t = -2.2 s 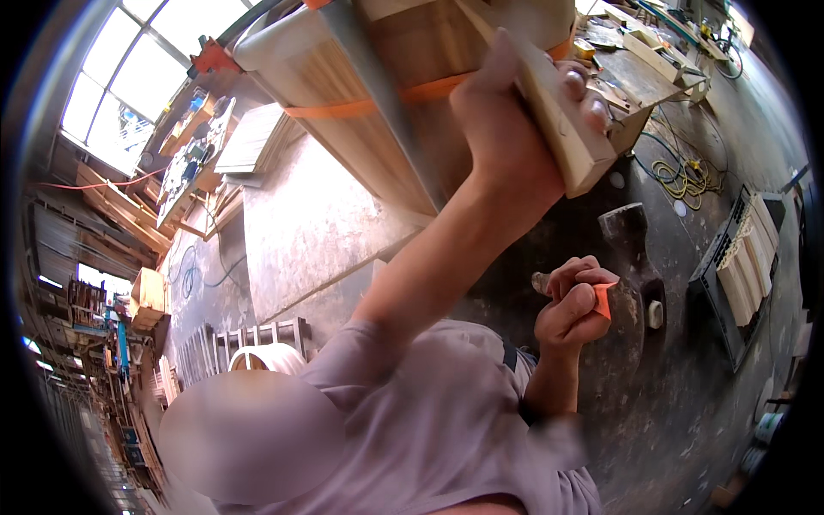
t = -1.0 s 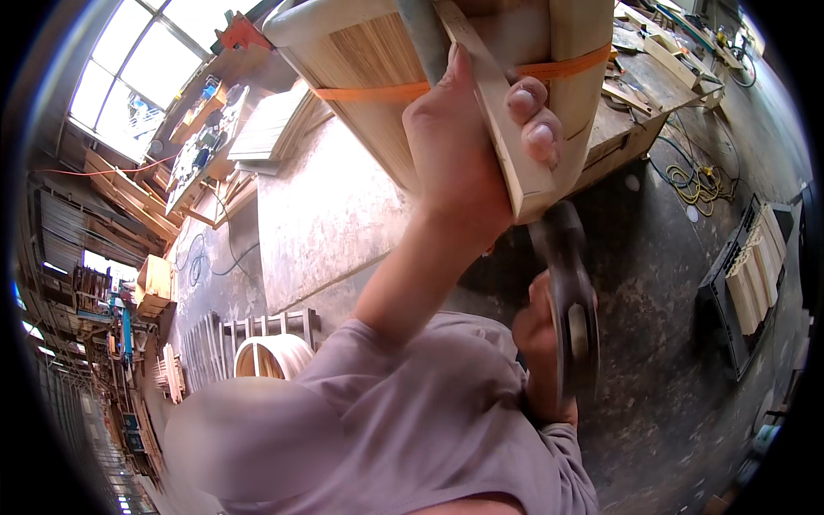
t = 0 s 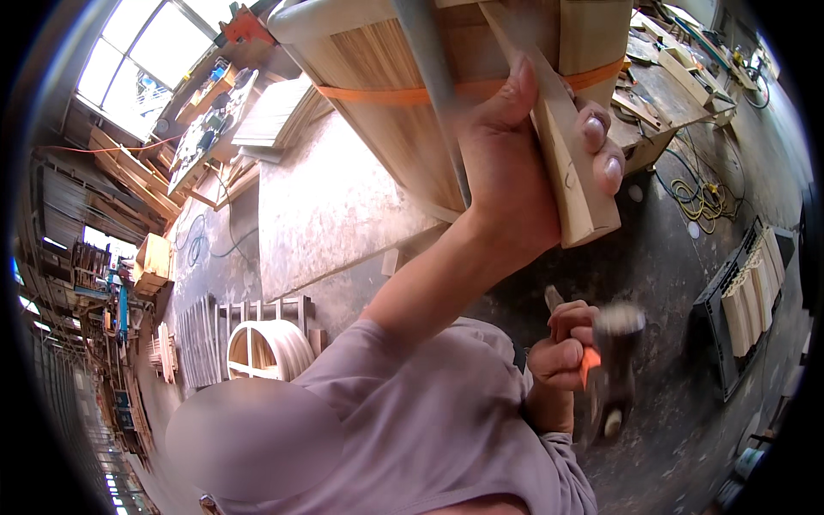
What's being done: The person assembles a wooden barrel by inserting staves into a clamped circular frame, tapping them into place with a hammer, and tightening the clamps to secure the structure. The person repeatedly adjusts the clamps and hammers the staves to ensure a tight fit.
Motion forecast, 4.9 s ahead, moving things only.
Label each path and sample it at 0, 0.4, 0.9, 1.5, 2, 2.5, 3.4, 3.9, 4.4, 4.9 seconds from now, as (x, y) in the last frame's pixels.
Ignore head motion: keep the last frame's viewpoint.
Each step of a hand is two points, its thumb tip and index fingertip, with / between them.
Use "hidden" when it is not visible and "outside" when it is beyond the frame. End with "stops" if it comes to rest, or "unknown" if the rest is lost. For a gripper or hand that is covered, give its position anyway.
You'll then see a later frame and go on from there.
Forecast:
claw hammer with orange and black handle: (599, 363) (599, 353) (526, 367) (468, 354) (433, 351) (409, 349) (528, 331) (556, 313) (714, 172) outside
tapered wooden block: (560, 135) (506, 169) (460, 136) (488, 117) (409, 128) (366, 132) (339, 178) (357, 160) stops
left hand: (502, 56)/(571, 82) (454, 122)/(522, 154) (401, 71)/(453, 88) (415, 55)/(445, 74) (353, 66)/(367, 88) (329, 75)/(338, 91) (350, 187)/(344, 190) (386, 45)/outside (403, 69)/(366, 27) (371, 80)/(362, 48)
right hand: (572, 323)/(563, 329) (568, 334)/(569, 342) (492, 339)/(496, 337) (438, 328)/(452, 330) (407, 329)/(424, 336) (386, 322)/(408, 323) (518, 327)/(524, 325) (547, 320)/(549, 313) (719, 198)/(717, 173) unknown

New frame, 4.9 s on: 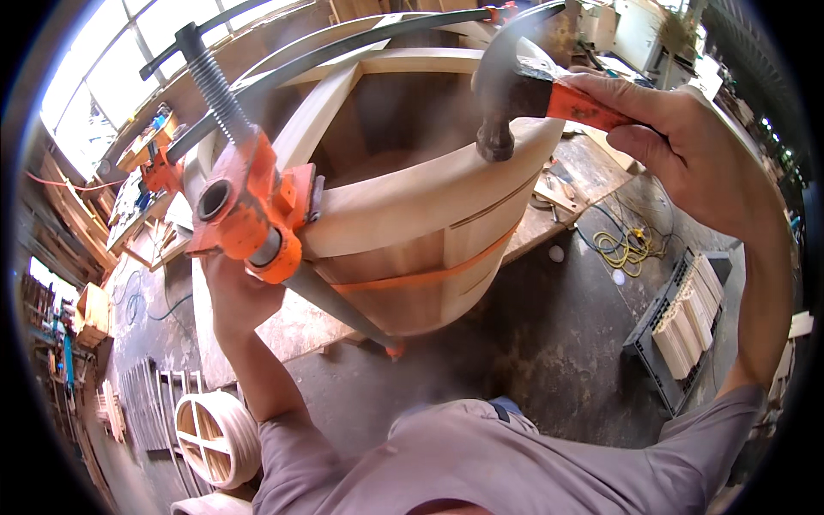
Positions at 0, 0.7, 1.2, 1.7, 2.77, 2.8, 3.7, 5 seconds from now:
claw hammer with orange and black handle: (579, 106) (529, 85) (553, 89) (568, 64) (651, 88) (650, 83) (589, 16) (551, 133)
left hand: (275, 260)/(263, 232) (462, 222)/(402, 160) (463, 215)/(398, 162) (500, 229)/(472, 201) (514, 222)/(464, 185) (524, 203)/(475, 160) (511, 133)/(501, 100) (520, 218)/(502, 243)
right hand: (611, 122)/(567, 68) (592, 67)/(550, 22) (577, 86)/(533, 50) (593, 65)/(551, 25) (593, 68)/(560, 38) (593, 63)/(560, 35) (539, 11)/(513, 3) (553, 139)/(549, 143)

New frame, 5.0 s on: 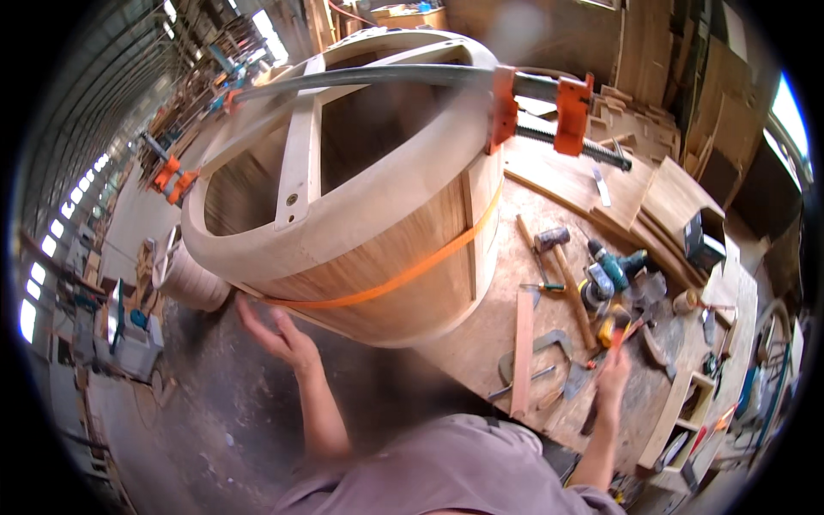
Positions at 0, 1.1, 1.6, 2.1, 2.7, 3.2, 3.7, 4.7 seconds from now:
claw hammer with orange and black handle: (615, 342) hidden (600, 383) stops
pipe clamp with orange jaws: (174, 183) (174, 183) (174, 183) (174, 183) (175, 190) (137, 255) (125, 347) (425, 363)
left hand: (275, 310)/(240, 296) (298, 285)/(257, 272) (218, 250)/(206, 232) (211, 202)/(220, 193) (229, 181)/(235, 176) (164, 259)/(171, 271) (167, 313)/(182, 322) (192, 213)/(195, 187)
right hand: (614, 349)/(610, 346) (636, 136)/(640, 136) (535, 255)/(555, 246) (506, 296)/(521, 267) (598, 310)/(608, 299) (588, 289)/(607, 261) (246, 375)/(248, 343) (357, 383)/(357, 399)

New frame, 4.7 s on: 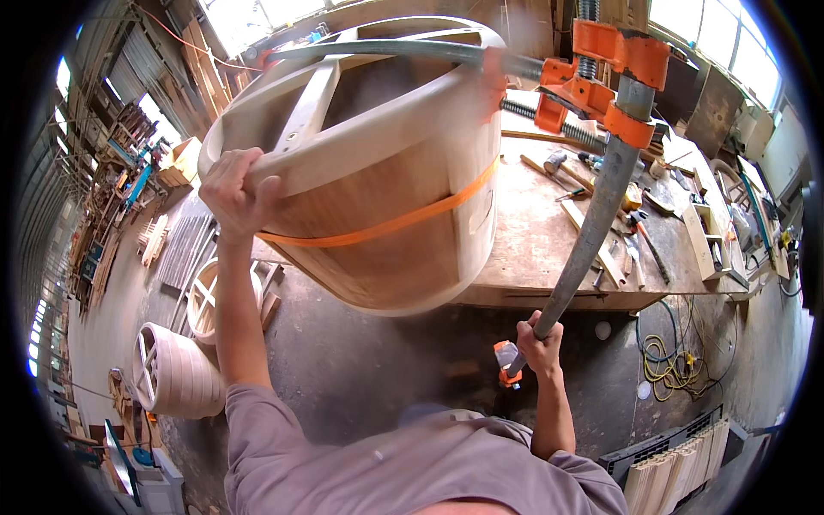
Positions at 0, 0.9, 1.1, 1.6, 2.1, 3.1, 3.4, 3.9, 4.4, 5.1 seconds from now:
pipe clamp with orange jaws: (595, 225) (331, 210) (333, 216) (339, 224) (342, 214) (342, 221) (342, 219) (341, 215) (337, 201) (350, 202)
left hand: (283, 169)/(261, 150) (313, 137)/(289, 97) (263, 129)/(236, 86) (302, 143)/(279, 72) (249, 130)/(292, 34) (266, 73)/(261, 52) (280, 63)/(274, 48) (277, 61)/(276, 41) (267, 47)/(291, 62) (265, 141)/(273, 99)
right hand: (519, 323)/(530, 336) (403, 300)/(410, 292) (416, 318)/(431, 300) (419, 315)/(430, 299) (420, 308)/(433, 289) (420, 311)/(431, 293) (420, 312)/(430, 297) (422, 314)/(427, 302) (413, 305)/(425, 292) (416, 304)/(433, 289)

